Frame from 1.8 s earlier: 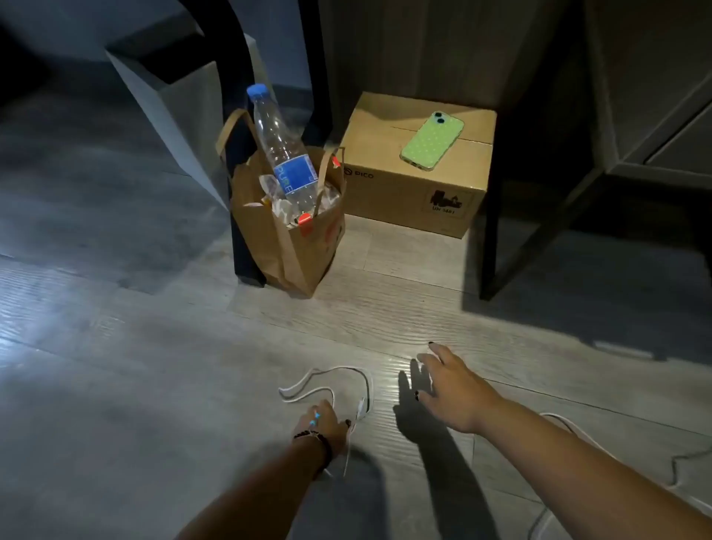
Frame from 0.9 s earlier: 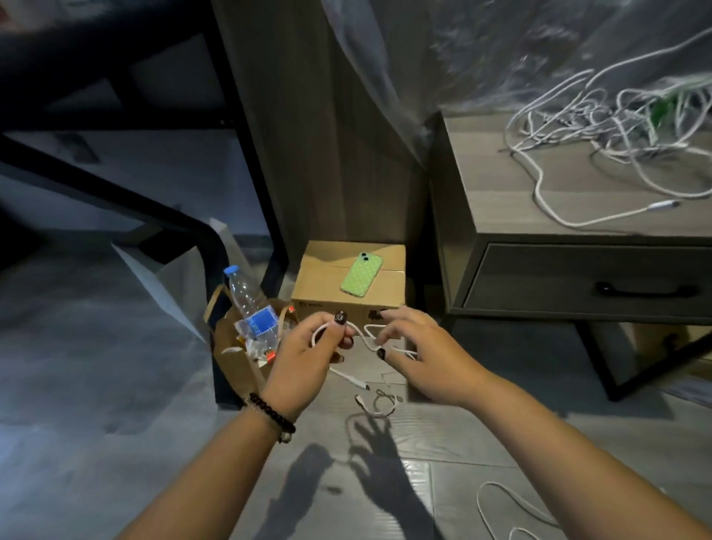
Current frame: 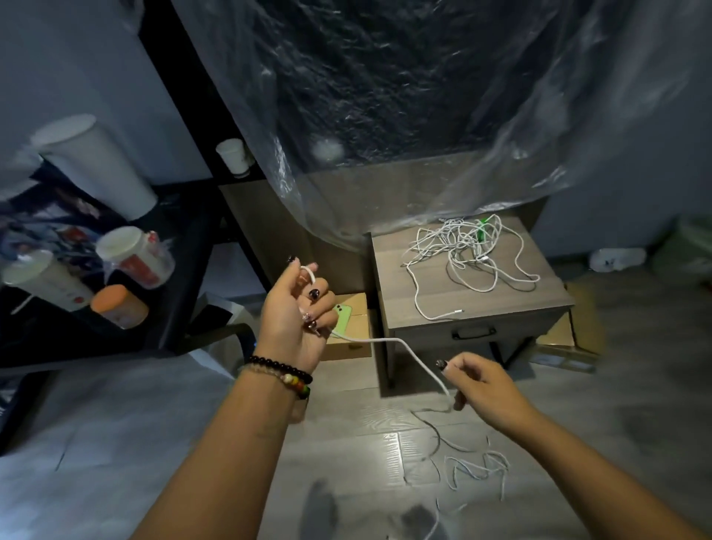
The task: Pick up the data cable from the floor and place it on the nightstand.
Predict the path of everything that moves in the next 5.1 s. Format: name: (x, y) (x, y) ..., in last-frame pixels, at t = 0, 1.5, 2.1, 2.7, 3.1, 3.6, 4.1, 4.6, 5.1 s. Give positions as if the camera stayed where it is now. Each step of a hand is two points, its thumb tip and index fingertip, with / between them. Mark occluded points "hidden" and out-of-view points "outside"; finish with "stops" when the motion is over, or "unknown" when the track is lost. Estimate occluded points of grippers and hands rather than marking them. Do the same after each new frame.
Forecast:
white data cable: (389, 342) (458, 173) (506, 124) (495, 175) (437, 167) (446, 156) (453, 227) (447, 250) (454, 239)
tangled bunch of white cables: (467, 247) (467, 247) (467, 247) (467, 247) (467, 247) (467, 247) (467, 247) (467, 247) (471, 230)
left hand: (299, 262)/(315, 276) (456, 201)/(455, 201) (488, 129)/(496, 128) (472, 121)/(481, 121) (413, 116)/(417, 125) (434, 125)/(435, 129) (441, 240)/(438, 225) (437, 260)/(434, 235) (442, 261)/(434, 228)
right hand: (444, 369)/(445, 383) (480, 129)/(499, 157) (552, 126)/(544, 138) (499, 222)/(505, 213) (491, 239)/(479, 243) (442, 201)/(441, 198) (480, 231)/(477, 226) (450, 280)/(462, 262) (456, 270)/(466, 253)

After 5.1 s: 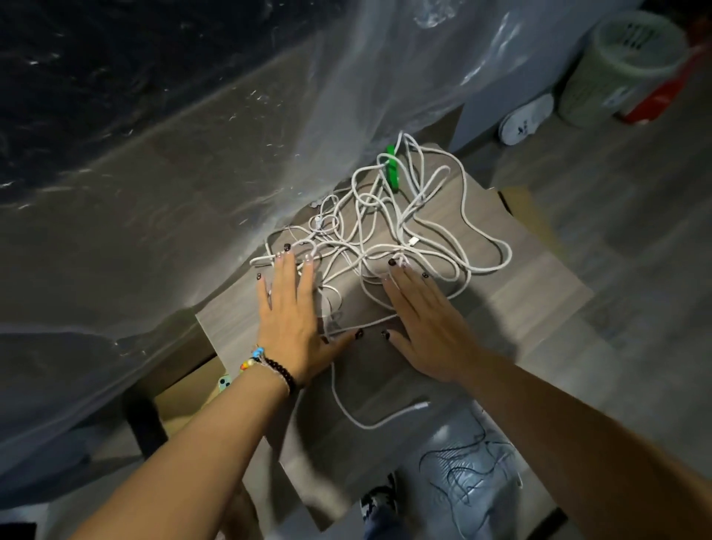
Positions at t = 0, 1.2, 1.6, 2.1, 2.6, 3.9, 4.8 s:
white data cable: (469, 473) (469, 473) (498, 471) (520, 495) outside (578, 501) (382, 293)
tangled bunch of white cables: (378, 223) (365, 242) stops
left hand: (355, 331)/(307, 260) (531, 535)/(510, 483) (493, 508)/(476, 462) (504, 513)/(520, 489) outside outside/(465, 448) (372, 318)/(349, 319)
right hand: (389, 331)/(388, 279) outside/(605, 487) (540, 498)/(549, 460) (567, 536)/(578, 491) outside/(614, 521) (621, 510)/(608, 512) (420, 250)/(409, 245)

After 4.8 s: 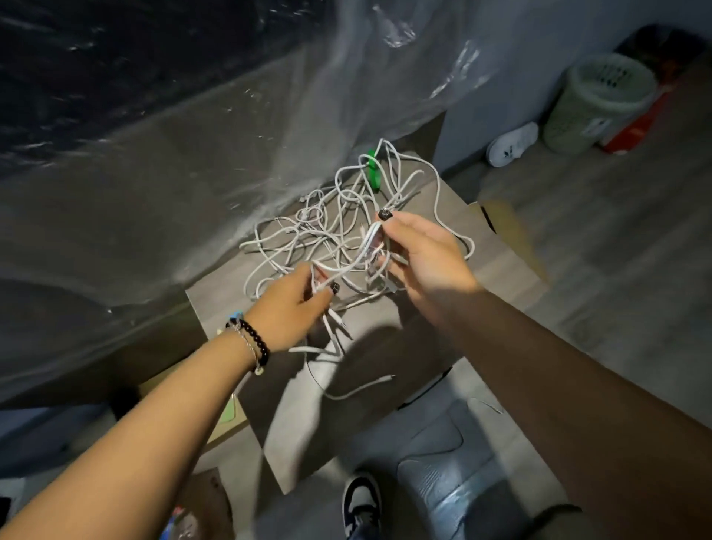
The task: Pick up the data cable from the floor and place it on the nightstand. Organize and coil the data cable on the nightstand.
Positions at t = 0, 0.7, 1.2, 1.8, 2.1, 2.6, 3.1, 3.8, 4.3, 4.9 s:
white data cable: (436, 451) (436, 451) (436, 451) (436, 451) (436, 451) (436, 451) (453, 455) (510, 518) outside (489, 400)
left hand: (339, 288)/(320, 290) (334, 270)/(311, 218) (345, 293)/(307, 233) (415, 458)/(394, 401) (434, 537)/(425, 487) (432, 528)/(424, 520) (435, 512)/(436, 515) outside outside (336, 403)/(410, 481)
right hand: (381, 226)/(373, 223) (366, 316)/(386, 274) (391, 343)/(397, 287) (519, 503)/(505, 444) (507, 535)/(503, 472) (471, 515)/(469, 473) (471, 506)/(465, 468) outside/(514, 512) outside (698, 475)/outside

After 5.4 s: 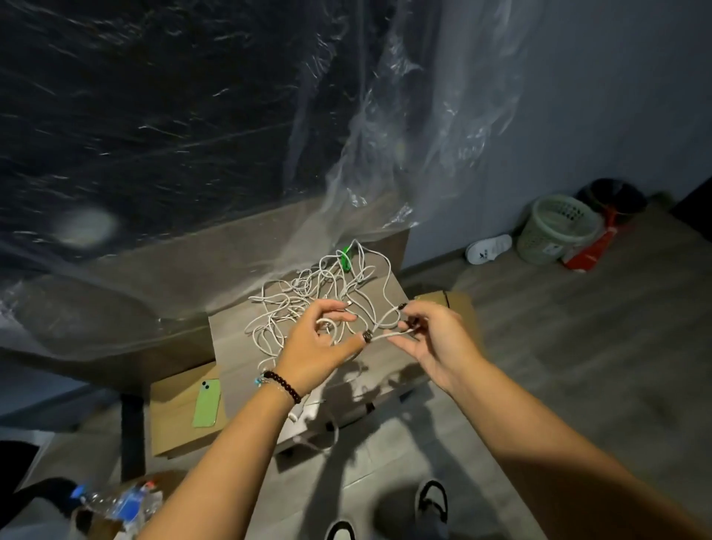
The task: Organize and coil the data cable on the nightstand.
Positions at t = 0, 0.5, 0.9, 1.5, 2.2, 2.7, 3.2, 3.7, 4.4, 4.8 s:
white data cable: (373, 334) (423, 274) (394, 302) (329, 317) (328, 337) (366, 426) (372, 407) (327, 285) (299, 289) hidden
white data cable: (277, 395) (277, 395) (277, 395) (277, 395) (277, 395) (277, 395) (277, 395) (277, 395) (277, 395) (299, 407)
left hand: (363, 337)/(348, 310) (388, 304)/(390, 303) (374, 286)/(371, 286) (328, 303)/(331, 315) (316, 389)/(329, 389) (399, 495)/(415, 504) (366, 481)/(390, 448) (295, 414)/(303, 402) (289, 400)/(269, 396) (291, 418)/(294, 410)
right hand: (399, 313)/(401, 310) (430, 262)/(426, 263) (400, 300)/(395, 315) (368, 337)/(360, 334) (439, 382)/(429, 376) outside/(447, 511) (414, 514)/(426, 525) (346, 350)/(356, 356) (301, 325)/(294, 307) (338, 388)/(330, 383)

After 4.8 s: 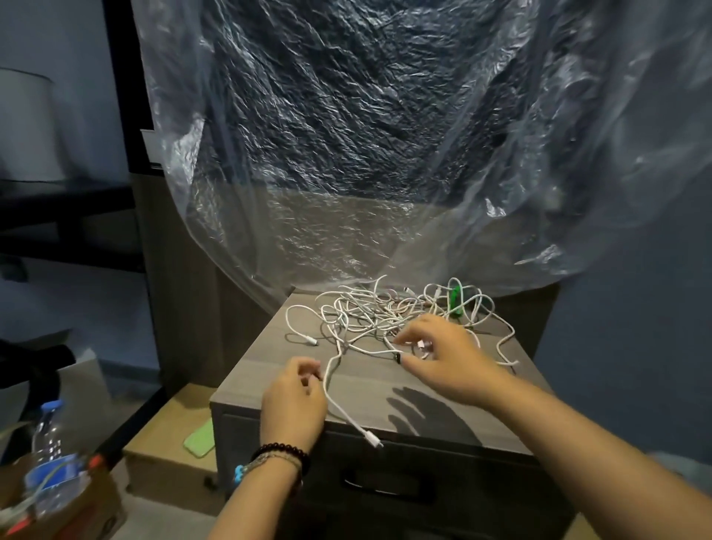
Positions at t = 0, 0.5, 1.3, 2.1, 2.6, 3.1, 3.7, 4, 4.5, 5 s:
white data cable: (328, 384) (341, 408) (495, 409) (448, 375) (525, 309) (498, 315) (548, 370) (543, 389) (515, 530) outside
tangled bunch of white cables: (395, 314) (395, 314) (395, 314) (395, 314) (399, 321) (405, 324) (402, 336) stops
left hand: (314, 376)/(324, 364) (319, 420)/(323, 400) (383, 399)/(390, 382) (375, 390)/(399, 349) (352, 284)/(351, 281) (348, 327)/(363, 281) (463, 452)/(481, 436) (479, 512)/outside (344, 453)/(362, 477) (390, 466)/(410, 484)
right hand: (399, 356)/(391, 346) (374, 434)/(376, 400) (566, 447)/(543, 441) (456, 380)/(439, 395) (561, 329)/(540, 341) (530, 333)/(509, 343) (552, 396)/(526, 382) (533, 420)/(517, 396) (545, 463)/(526, 470) (470, 510)/(449, 497)

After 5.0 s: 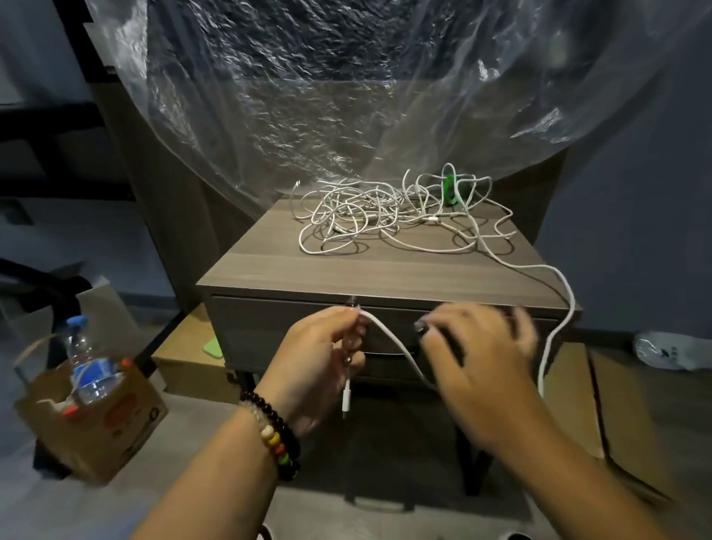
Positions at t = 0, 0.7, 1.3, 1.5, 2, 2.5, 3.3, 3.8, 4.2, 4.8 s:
white data cable: (414, 362) (396, 297) (358, 338) (354, 342) (366, 356) (373, 361) (390, 376) (405, 358) (402, 318) (382, 319)
left hand: (358, 309)/(374, 318) (350, 265)/(362, 253) (315, 274)/(338, 261) (323, 283)/(335, 270) (321, 277)/(340, 264) (305, 279)/(345, 284) (377, 328)/(384, 348) (416, 358)/(424, 384) (372, 318)/(373, 345) (360, 309)/(372, 326)
right hand: (428, 328)/(415, 330) (404, 315)/(385, 331) (369, 350)/(353, 378) (364, 355)/(350, 386) (382, 368)/(370, 394) (400, 371)/(400, 377) (398, 368)/(400, 360) (415, 348)/(413, 344) (437, 327)/(431, 331) (403, 349)/(393, 347)

